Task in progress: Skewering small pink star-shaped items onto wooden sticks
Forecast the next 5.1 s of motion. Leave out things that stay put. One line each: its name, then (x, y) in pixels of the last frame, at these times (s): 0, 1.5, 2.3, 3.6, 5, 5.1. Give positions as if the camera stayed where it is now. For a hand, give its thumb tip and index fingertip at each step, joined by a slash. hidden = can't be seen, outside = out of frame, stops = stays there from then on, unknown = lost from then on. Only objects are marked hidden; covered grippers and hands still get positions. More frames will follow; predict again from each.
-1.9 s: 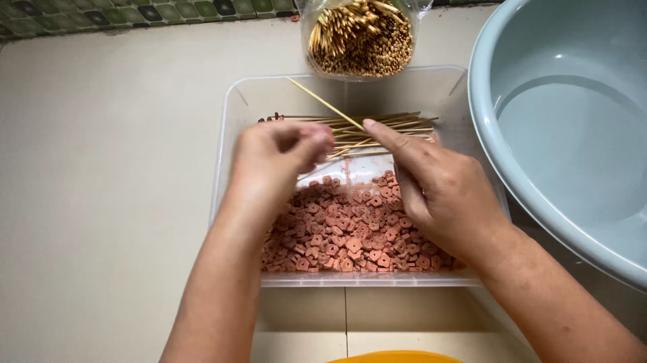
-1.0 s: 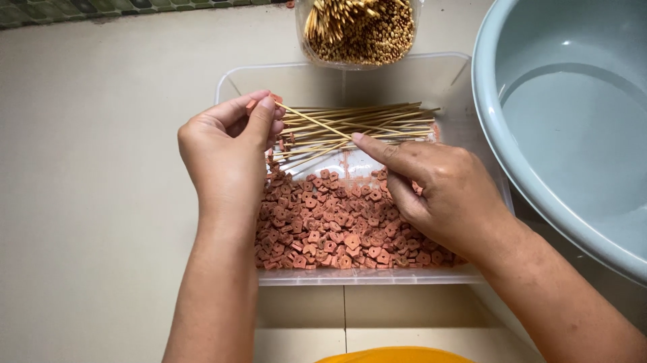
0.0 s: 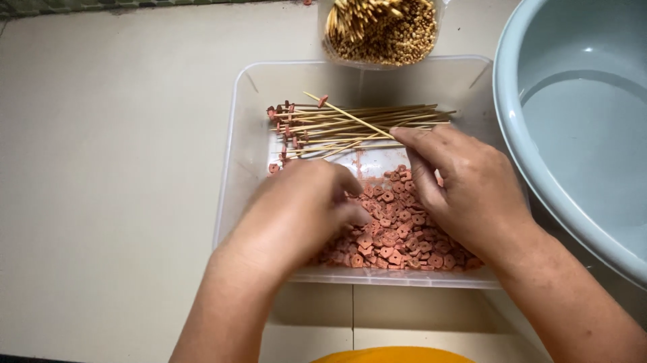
wooden skewer: (370, 127) (367, 148) hidden hidden hidden hidden
left hand: (363, 219)/(358, 204) (337, 152)/(343, 154) (373, 62)/(341, 62) (523, 54)/(562, 24) (358, 218)/(379, 223) (356, 212)/(379, 216)
right hand: (416, 157)/(393, 130) (413, 158)/(403, 143) (399, 156)/(393, 132) (423, 165)/(429, 96) (401, 158)/(389, 140) (401, 158)/(389, 142)

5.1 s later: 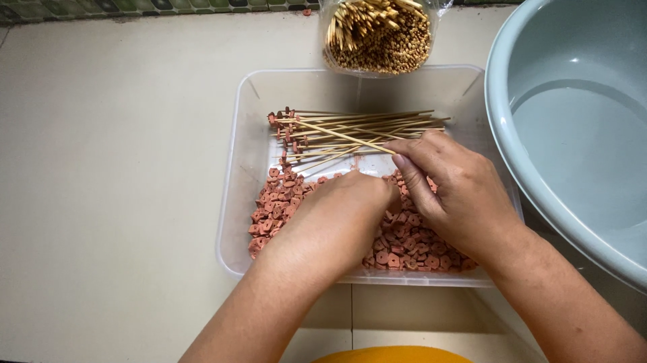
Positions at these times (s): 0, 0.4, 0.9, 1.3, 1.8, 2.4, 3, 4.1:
wooden skewer: (366, 144) (374, 126) (369, 132) (370, 136) (372, 139) hidden hidden hidden
left hand: (355, 214)/(377, 217) (367, 172)/(384, 147) (311, 103)/(313, 88) (315, 108)/(310, 90) (326, 120)/(327, 109) (290, 111)/(318, 114) (355, 70)/(331, 48) (414, 107)/(401, 120)
right hand: (398, 161)/(387, 146) (410, 151)/(399, 132) (410, 164)/(386, 132) (413, 167)/(388, 135) (414, 168)/(387, 136) (414, 158)/(398, 116) (408, 164)/(393, 134) (409, 172)/(394, 146)

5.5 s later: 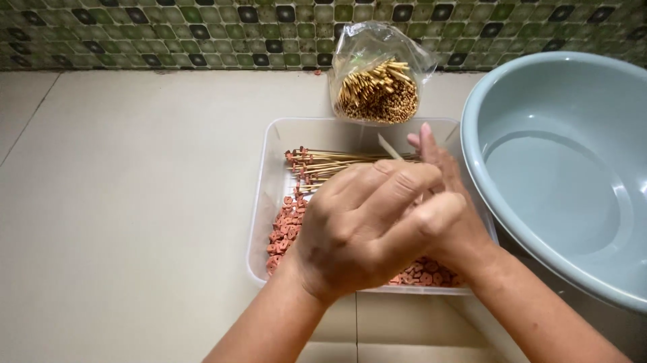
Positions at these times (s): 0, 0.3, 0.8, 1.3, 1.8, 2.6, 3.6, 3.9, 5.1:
wooden skewer: (398, 158) (387, 180) (372, 177) (370, 182) (385, 158) (358, 184) (363, 187) (363, 188) (362, 192)
left hand: (435, 194)/(454, 199) (349, 158)/(351, 155) (411, 265)/(405, 227) (365, 237)/(380, 236) (387, 249)/(400, 224) (319, 164)/(313, 153) (345, 180)/(336, 151) (334, 169)/(338, 160) (340, 172)/(334, 161)
right hand: (393, 192)/(428, 131) (401, 196)/(384, 159) (394, 194)/(384, 180) (390, 194)/(391, 199) (405, 183)/(398, 153) (401, 216)/(364, 179) (402, 217)/(366, 182) (399, 215)/(366, 181) (391, 211)/(371, 191)

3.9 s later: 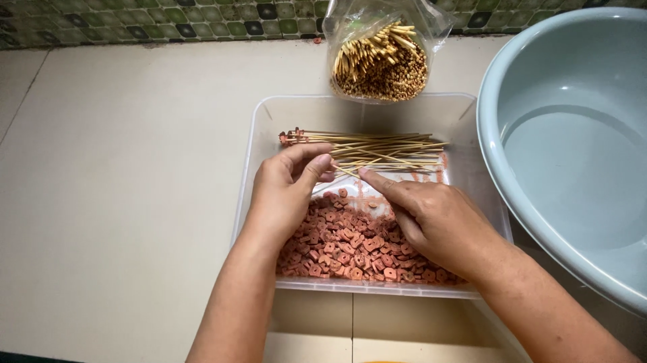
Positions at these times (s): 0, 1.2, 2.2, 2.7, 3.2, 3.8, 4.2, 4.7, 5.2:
wooden skewer: hidden hidden hidden hidden hidden (395, 163) (377, 176) (379, 167) (382, 172)
left hand: (327, 157)/(333, 147) (334, 161)/(327, 148) (375, 103)/(345, 80) (340, 73)/(344, 81) (375, 57)/(386, 59) (351, 137)/(361, 121) (402, 248)/(363, 152) (386, 270)/(365, 246) (355, 241)/(378, 228)
right hand: (400, 209)/(362, 171) (392, 204)/(369, 181) (395, 197)/(379, 168) (392, 198)/(378, 167) (397, 197)/(382, 162) (401, 186)/(390, 147) (396, 200)/(380, 177) (414, 194)/(392, 166) (412, 189)/(393, 174)

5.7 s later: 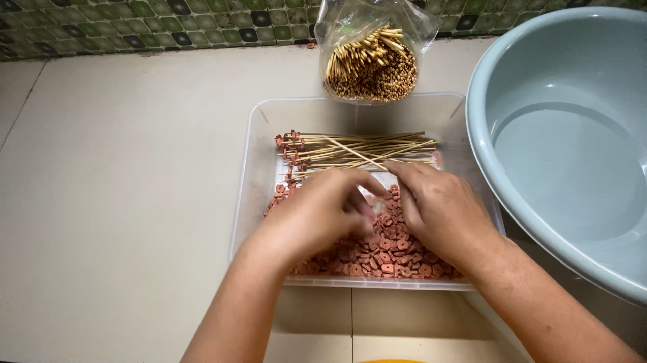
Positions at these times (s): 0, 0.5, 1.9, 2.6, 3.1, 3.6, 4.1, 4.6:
wooden skewer: (376, 164) (371, 160) (370, 165) (368, 166) (371, 167) (368, 178) hidden hidden
left hand: (366, 233)/(382, 203) (320, 135)/(310, 117) (322, 142)/(324, 133) (328, 155)/(330, 147) (329, 155)/(333, 147) (328, 170)/(332, 160) (319, 165)/(334, 167) (356, 130)/(323, 134)
right hand: (408, 181)/(384, 169) (402, 175)/(378, 157) (404, 181)/(376, 159) (402, 183)/(375, 164) (410, 183)/(377, 164) (412, 188)/(379, 172) (397, 190)/(381, 155) (393, 192)/(380, 160)

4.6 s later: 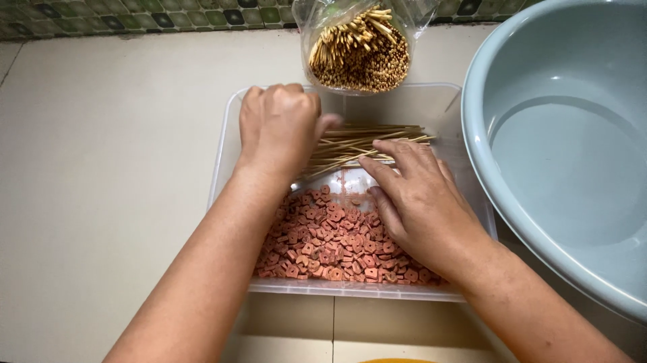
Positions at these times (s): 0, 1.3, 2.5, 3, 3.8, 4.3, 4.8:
wooden skewer: hidden hidden (353, 137) (354, 141) (347, 150) stops
left hand: (342, 124)/(307, 127) (321, 29)/(316, 54) (279, 86)/(304, 73) (378, 266)/(372, 234) (341, 230)/(354, 234) (367, 243)/(368, 247) (379, 253)/(380, 254)
right hand: (376, 193)/(363, 157) (378, 197)/(361, 169) (388, 180)/(371, 139) (391, 176)/(373, 144) (393, 182)/(368, 151) (392, 184)/(367, 154) (395, 188)/(367, 155)

